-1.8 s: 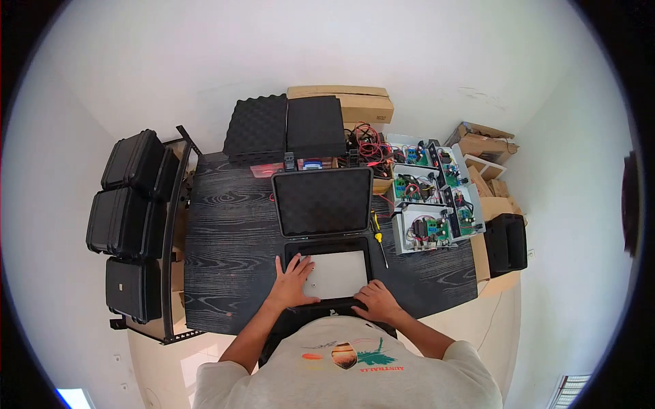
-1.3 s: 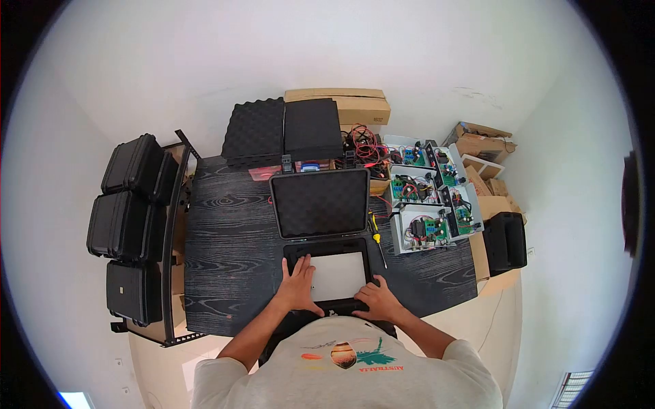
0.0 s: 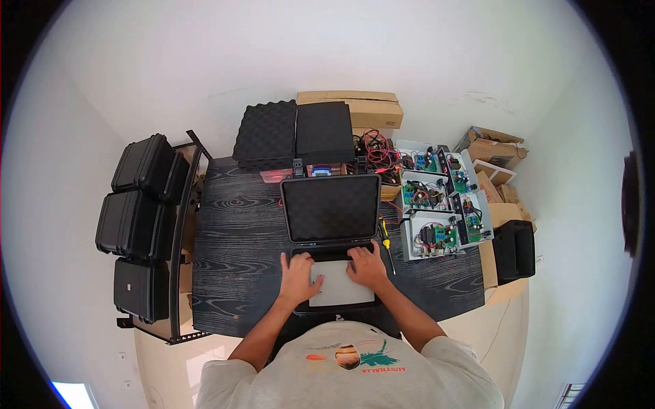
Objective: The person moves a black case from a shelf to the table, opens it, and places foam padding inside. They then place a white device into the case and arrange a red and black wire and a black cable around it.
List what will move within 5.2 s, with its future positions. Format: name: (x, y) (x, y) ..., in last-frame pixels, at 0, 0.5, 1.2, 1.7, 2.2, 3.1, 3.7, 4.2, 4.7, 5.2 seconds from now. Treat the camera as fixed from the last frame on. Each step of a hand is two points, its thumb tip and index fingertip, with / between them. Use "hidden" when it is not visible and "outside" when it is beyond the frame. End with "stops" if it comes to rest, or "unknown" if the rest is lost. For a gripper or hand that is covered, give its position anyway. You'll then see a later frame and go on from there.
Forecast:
red and black wire with clips: (377, 148) (377, 148) (377, 148) (377, 148) (377, 148) (371, 141) (427, 183) (405, 268) (404, 243) (394, 183)
left hand: (323, 280)/(312, 262) (311, 279)/(298, 269) (298, 294)/(297, 274) (299, 296)/(298, 276) (300, 295)/(298, 278) (311, 282)/(309, 261) (318, 288)/(318, 265) (320, 288)/(316, 265) (329, 283)/(326, 261) (345, 285)/(352, 267)
right hand: (350, 264)/(350, 253) (350, 265)/(349, 254) (349, 264)/(348, 254) (350, 264)/(349, 254) (352, 261)/(352, 254) (369, 142)/(367, 136) (436, 166)/(444, 154) (415, 251)/(420, 256) (403, 215)/(402, 210) (396, 161)/(393, 156)

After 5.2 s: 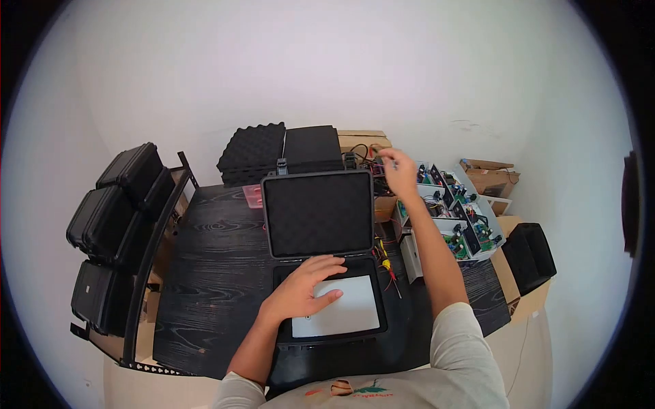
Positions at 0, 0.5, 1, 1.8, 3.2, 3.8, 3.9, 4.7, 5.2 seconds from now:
red and black wire with clips: (387, 179) (337, 285) (320, 267) (322, 270) (301, 261) (337, 289) (337, 295) (304, 263) (305, 269)
left hand: (338, 295)/(345, 270) (321, 291)/(350, 283) (283, 257)/(308, 235) (303, 281)/(342, 287) (261, 246)/(289, 229) (337, 273)/(344, 301) (336, 277)/(347, 313) (286, 249)/(299, 225) (287, 256)/(305, 239)
right hand: (386, 156)/(382, 152) (343, 271)/(339, 267) (335, 274)/(332, 269) (337, 273)/(332, 270) (346, 272)/(345, 273) (346, 288)/(350, 291) (351, 278)/(352, 278) (341, 292)/(346, 294) (348, 281)/(355, 296)

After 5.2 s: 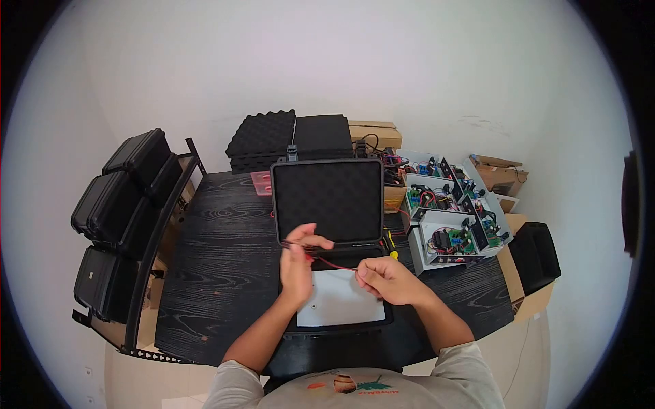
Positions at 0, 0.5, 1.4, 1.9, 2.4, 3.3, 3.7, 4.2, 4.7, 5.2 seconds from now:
red and black wire with clips: (313, 257) (325, 264) (317, 265) (328, 265) (334, 267) (293, 281) (282, 302) (290, 301) (289, 301) (287, 308)
left hand: (295, 242)/(315, 225) (309, 245)/(329, 233) (304, 253)/(328, 271) (321, 246)/(343, 238) (317, 246)/(353, 246) (288, 295)/(288, 274) (284, 317)/(274, 291) (291, 315)/(284, 295) (292, 307)/(285, 293) (287, 327)/(279, 322)
right hand: (357, 271)/(363, 286) (361, 282)/(369, 303) (347, 273)/(342, 270) (339, 280)/(336, 267) (338, 277)/(343, 263) (309, 282)/(297, 265) (292, 296)/(277, 287) (289, 307)/(284, 297) (291, 309)/(285, 297) (293, 311)/(288, 302)

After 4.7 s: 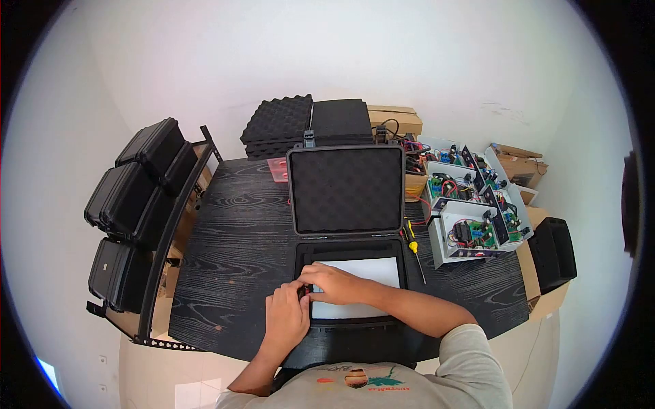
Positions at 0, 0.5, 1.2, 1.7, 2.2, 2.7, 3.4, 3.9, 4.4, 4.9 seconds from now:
black cable with plug: (390, 129) (390, 129) (390, 129) (390, 129) (388, 128) (402, 114) (421, 204) (382, 245) (386, 238) (353, 238)
left hand: (307, 299)/(300, 285) (301, 319)/(293, 314) (304, 303)/(298, 293) (305, 293)/(304, 285) (313, 298)/(304, 285) (316, 298)/(309, 272) (359, 288)/(351, 233) (375, 277)/(376, 286) (377, 279)/(377, 286) (334, 277)/(363, 275)
right hand: (306, 300)/(300, 288) (308, 303)/(303, 294) (307, 297)/(303, 292) (392, 159)/(389, 160) (391, 131)/(388, 127) (416, 115)/(408, 94) (436, 214)/(440, 216) (415, 189)/(416, 179) (438, 155)/(432, 155) (436, 217)/(439, 218)

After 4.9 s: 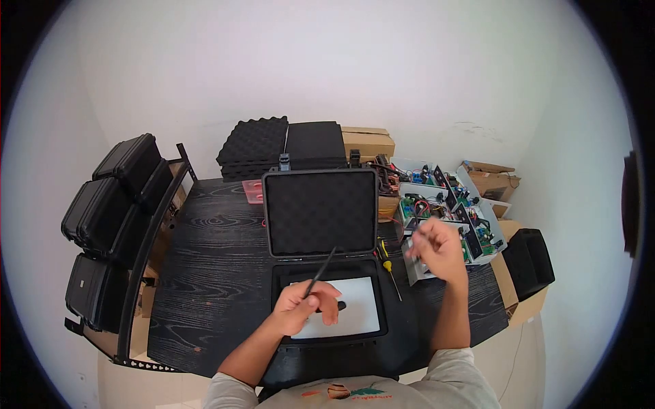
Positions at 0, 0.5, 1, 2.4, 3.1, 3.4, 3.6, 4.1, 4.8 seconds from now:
black cable with plug: (330, 261) (357, 300) (351, 300) (329, 323) (316, 298) (322, 290) (333, 301) (311, 276) (341, 311)
left hand: (313, 299)/(340, 296) (316, 308)/(349, 302) (318, 299)/(349, 293) (332, 288)/(344, 279) (273, 274)/(289, 302) (323, 274)/(331, 275) (342, 297)/(346, 300) (296, 282)/(336, 290) (346, 292)/(356, 325)
right hand: (410, 237)/(413, 238) (386, 220)/(392, 201) (416, 195)/(411, 192) (351, 322)/(348, 312) (329, 313)/(317, 297) (343, 334)/(328, 325) (364, 333)/(356, 335) (349, 290)/(331, 282) (367, 287)/(366, 282)

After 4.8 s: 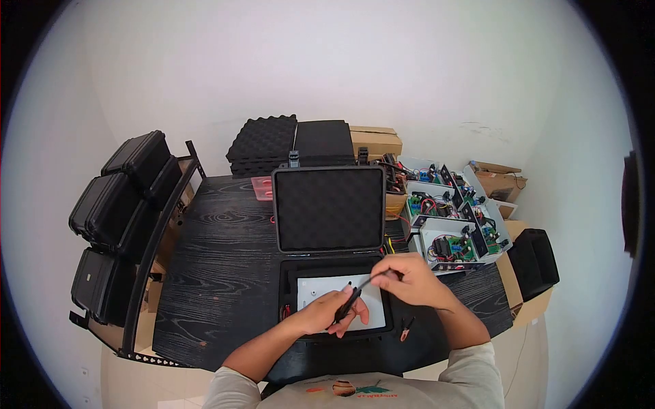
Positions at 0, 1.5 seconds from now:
black cable with plug: (348, 304) (325, 309)
left hand: (353, 285)/(362, 319) (329, 286)/(334, 325)
right hand: (374, 281)/(373, 276) (343, 307)/(336, 295)

